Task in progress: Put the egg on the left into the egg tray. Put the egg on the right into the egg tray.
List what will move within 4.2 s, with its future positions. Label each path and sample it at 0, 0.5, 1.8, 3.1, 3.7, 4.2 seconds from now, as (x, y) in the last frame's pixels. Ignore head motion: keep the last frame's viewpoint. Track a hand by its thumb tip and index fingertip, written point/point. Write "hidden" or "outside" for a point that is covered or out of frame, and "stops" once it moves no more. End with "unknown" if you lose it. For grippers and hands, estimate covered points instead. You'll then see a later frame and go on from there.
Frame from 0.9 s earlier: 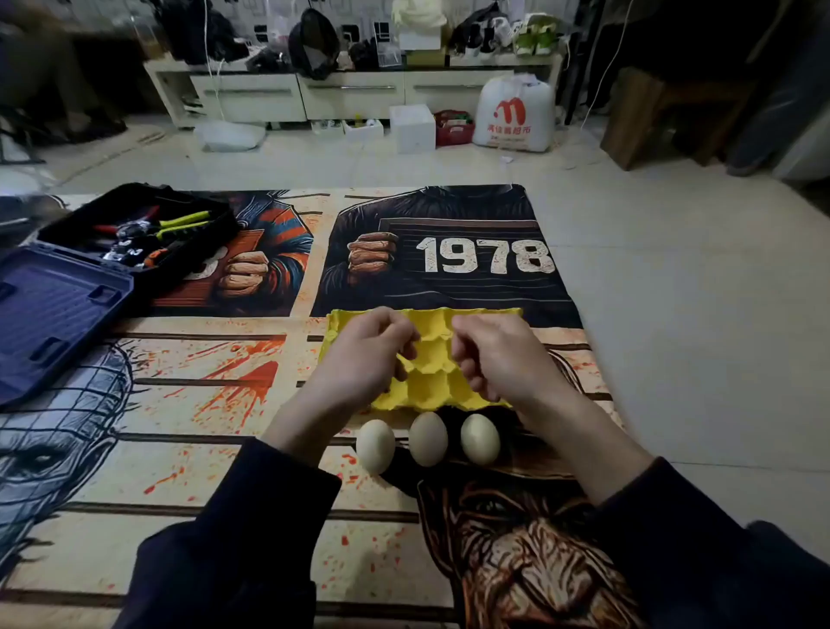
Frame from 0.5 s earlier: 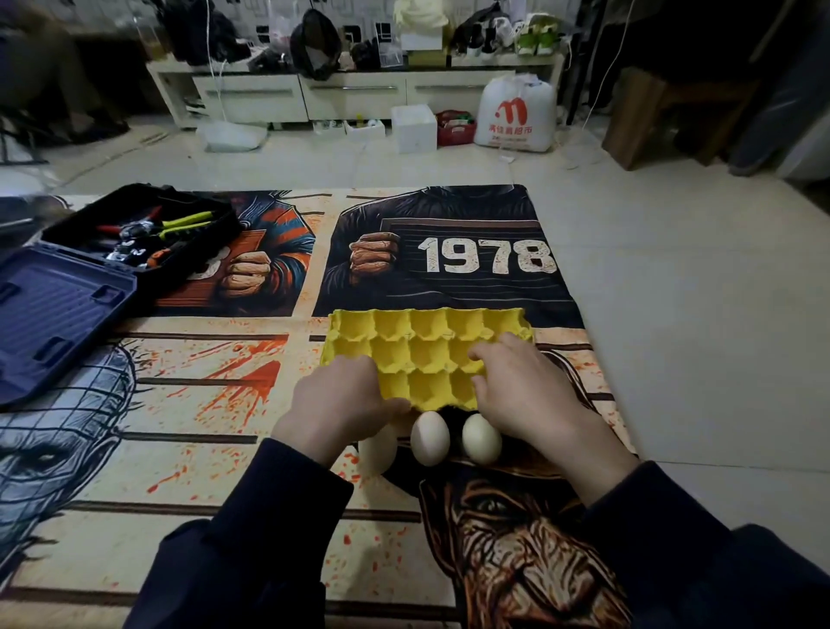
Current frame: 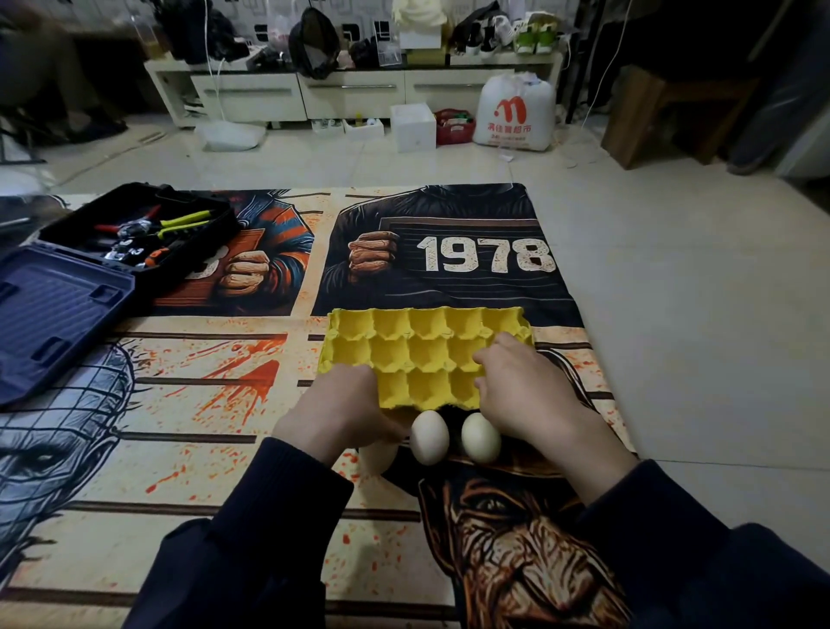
pale cream egg: (379, 453) (388, 397) (383, 376) hidden hidden hidden
light beige egg: (429, 437) (429, 437) (429, 447) (428, 385) stops
pale cream egg: (481, 437) (481, 437) (481, 437) (484, 437) (472, 376) (468, 384)
left hand: (414, 435)/(370, 419) (400, 382)/(393, 374) (448, 440)/(445, 424) (405, 359)/(400, 348) (409, 363)/(400, 353) (412, 365)/(401, 355)
right hand: (475, 378)/(473, 361) (477, 373)/(475, 364) (468, 368)/(472, 358) (458, 428)/(489, 402) (458, 378)/(466, 357) (457, 382)/(461, 362)

